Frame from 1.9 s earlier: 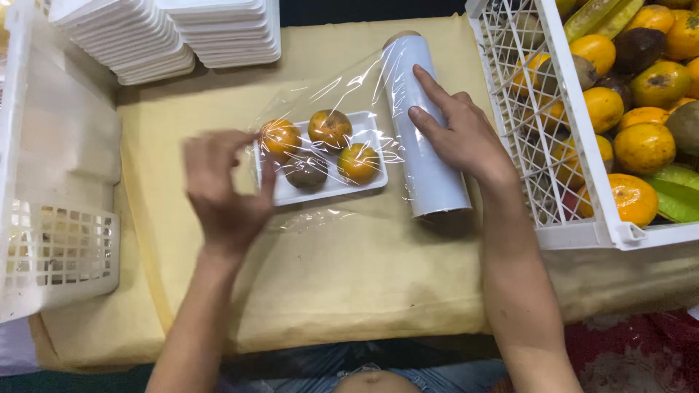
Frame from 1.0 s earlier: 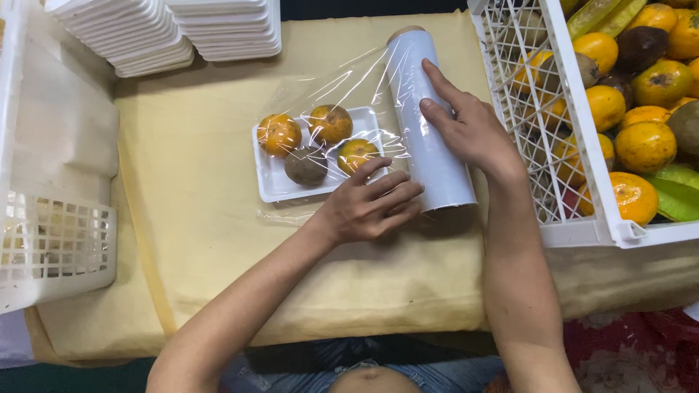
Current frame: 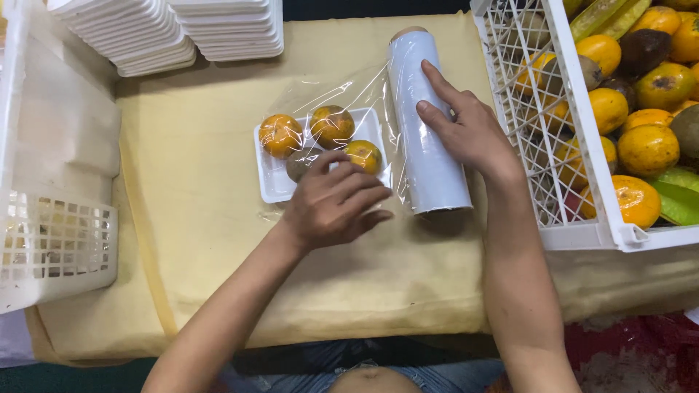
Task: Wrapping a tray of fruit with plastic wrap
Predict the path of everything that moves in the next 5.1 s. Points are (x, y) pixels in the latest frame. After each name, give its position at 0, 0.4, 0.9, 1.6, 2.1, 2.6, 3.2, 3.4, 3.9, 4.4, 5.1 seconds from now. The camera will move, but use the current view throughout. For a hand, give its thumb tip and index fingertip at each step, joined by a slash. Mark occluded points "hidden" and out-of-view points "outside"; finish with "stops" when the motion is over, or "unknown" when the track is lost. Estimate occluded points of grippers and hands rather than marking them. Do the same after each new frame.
left hand: (397, 213)/(386, 193) (265, 135)/(253, 149) (218, 108)/(231, 128) (208, 130)/(234, 110) (211, 135)/(195, 93) (208, 151)/(184, 105) (182, 149)/(163, 107) (180, 151)/(156, 110) (174, 165)/(153, 126) (190, 170)/(179, 136) (150, 143)/(137, 112)
right hand: (422, 105)/(426, 63) (420, 106)/(434, 55) (415, 102)/(430, 60) (423, 103)/(437, 62) (409, 117)/(436, 69) (404, 126)/(436, 65) (401, 131)/(431, 62) (403, 127)/(438, 56) (419, 108)/(427, 68) (424, 105)/(438, 64) (432, 95)/(453, 45)

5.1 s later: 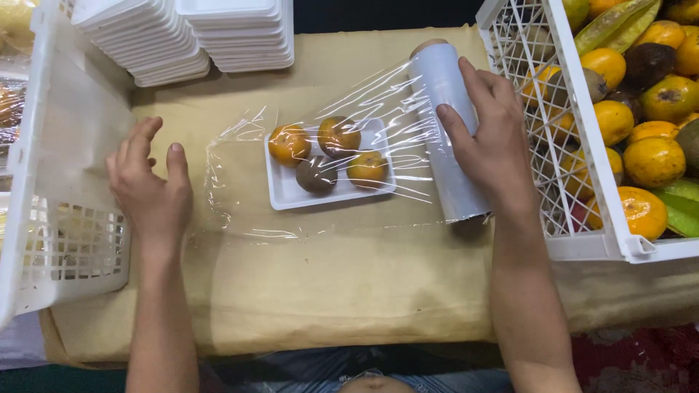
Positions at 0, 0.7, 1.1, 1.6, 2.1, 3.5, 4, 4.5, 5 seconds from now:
white foam tray of fruit: (329, 163) (325, 162) (327, 163) (325, 162) (334, 154) (340, 150) (349, 126) (342, 122) (335, 112)
left hand: (171, 150)/(160, 121) (300, 170)/(258, 142) (255, 176)/(246, 143) (280, 177)/(257, 142) (259, 144)/(265, 122) (276, 137)/(273, 109) (258, 113)/(258, 82) (243, 107)/(247, 74) (226, 102)/(232, 66)
right hand: (444, 107)/(465, 59) (360, 161)/(387, 115) (380, 155)/(383, 112) (381, 157)/(377, 115) (407, 144)/(398, 98) (468, 107)/(472, 81) (460, 110)/(450, 87) (419, 121)/(408, 96) (401, 124)/(402, 94)

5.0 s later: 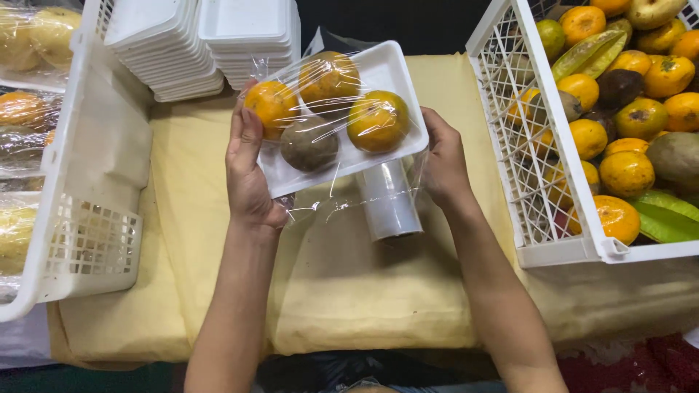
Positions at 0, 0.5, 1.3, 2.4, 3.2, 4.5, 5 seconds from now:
white foam tray of fruit: (336, 120) (348, 129) (348, 119) (336, 130) (382, 126) (414, 124) (446, 113)
roll of plastic wrap: (380, 158) (380, 158) (380, 158) (380, 158) (357, 170) (334, 171) (334, 171)
left hand: (245, 107)/(249, 79) (280, 119)/(279, 95) (273, 127)/(300, 107) (283, 152)/(326, 120) (346, 160)/(344, 149) (325, 164)/(335, 138) (363, 172)/(341, 141)
right hand: (394, 133)/(395, 107) (453, 107)/(422, 55) (398, 119)/(404, 75) (422, 119)/(426, 80) (479, 109)/(463, 75) (515, 107)/(485, 72) (545, 107)/(521, 82)

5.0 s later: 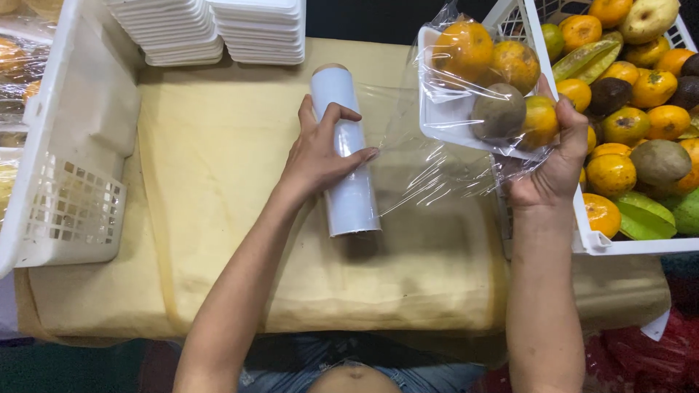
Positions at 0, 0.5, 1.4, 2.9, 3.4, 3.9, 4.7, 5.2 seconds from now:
white foam tray of fruit: (485, 92) (490, 93) (436, 109) (317, 161) stops
roll of plastic wrap: (344, 151) (323, 131) (270, 146) (317, 97) (345, 109) (343, 121) (405, 116) (439, 142)
left hand: (375, 153)/(353, 121) (340, 129)/(332, 93) (282, 146)/(269, 106) (319, 66)/(308, 27) (356, 95)/(345, 56) (344, 101)/(344, 67) (340, 167)/(326, 103) (343, 197)/(335, 116)
right hand: (562, 101)/(538, 76) (564, 103)/(535, 74) (499, 115)/(486, 88) (352, 150)/(378, 110) (366, 163)/(368, 152) (349, 94)/(369, 59) (407, 99)/(428, 59) (430, 125)/(440, 92)

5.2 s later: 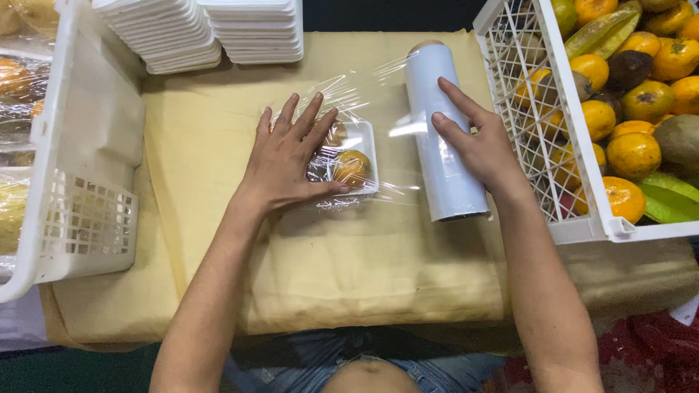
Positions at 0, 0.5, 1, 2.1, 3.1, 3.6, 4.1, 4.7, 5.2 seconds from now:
roll of plastic wrap: (446, 132) (459, 139) (466, 139) (472, 138) (465, 137) stops
left hand: (349, 196)/(336, 112) (348, 200)/(337, 116) (348, 201)/(337, 115) (415, 152)/(439, 128) (410, 143)/(441, 125) (417, 150)/(441, 145) (434, 173)/(443, 166) (430, 182)/(449, 187) (429, 198)/(444, 199)
right hand: (435, 116)/(444, 80) (455, 120)/(451, 96) (459, 128)/(461, 96) (467, 137)/(459, 109) (438, 166)/(444, 169) (455, 138)/(469, 93) (456, 134)/(471, 99) stops

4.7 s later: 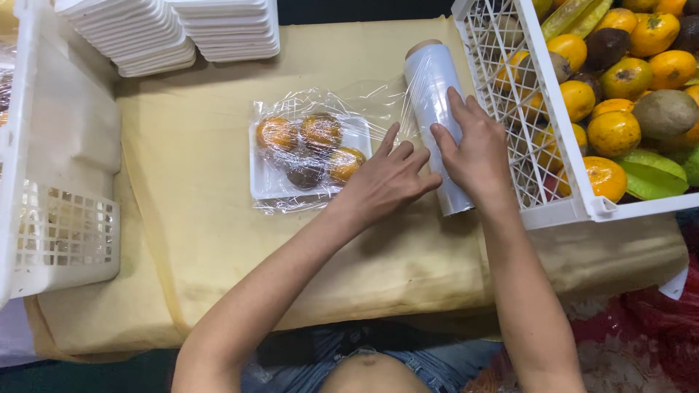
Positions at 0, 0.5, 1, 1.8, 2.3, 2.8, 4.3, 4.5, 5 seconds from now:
roll of plastic wrap: (442, 128) (442, 127) (445, 127) (447, 125) (449, 125) (453, 124) (456, 121) stops
left hand: (412, 173)/(431, 177) (411, 188)/(427, 189) (396, 208)/(400, 217) (412, 206)/(416, 184) (406, 222)/(407, 231) (392, 232)/(390, 238) (441, 227)/(434, 216) (449, 226)/(438, 202) (434, 200)/(437, 208)
right hand: (433, 125)/(447, 87) (437, 124)/(450, 86) (441, 122)/(453, 86) (441, 121)/(455, 85) (446, 120)/(459, 85) (451, 114)/(461, 83) (457, 113)/(471, 82) (458, 111)/(470, 81) (457, 105)/(470, 81)

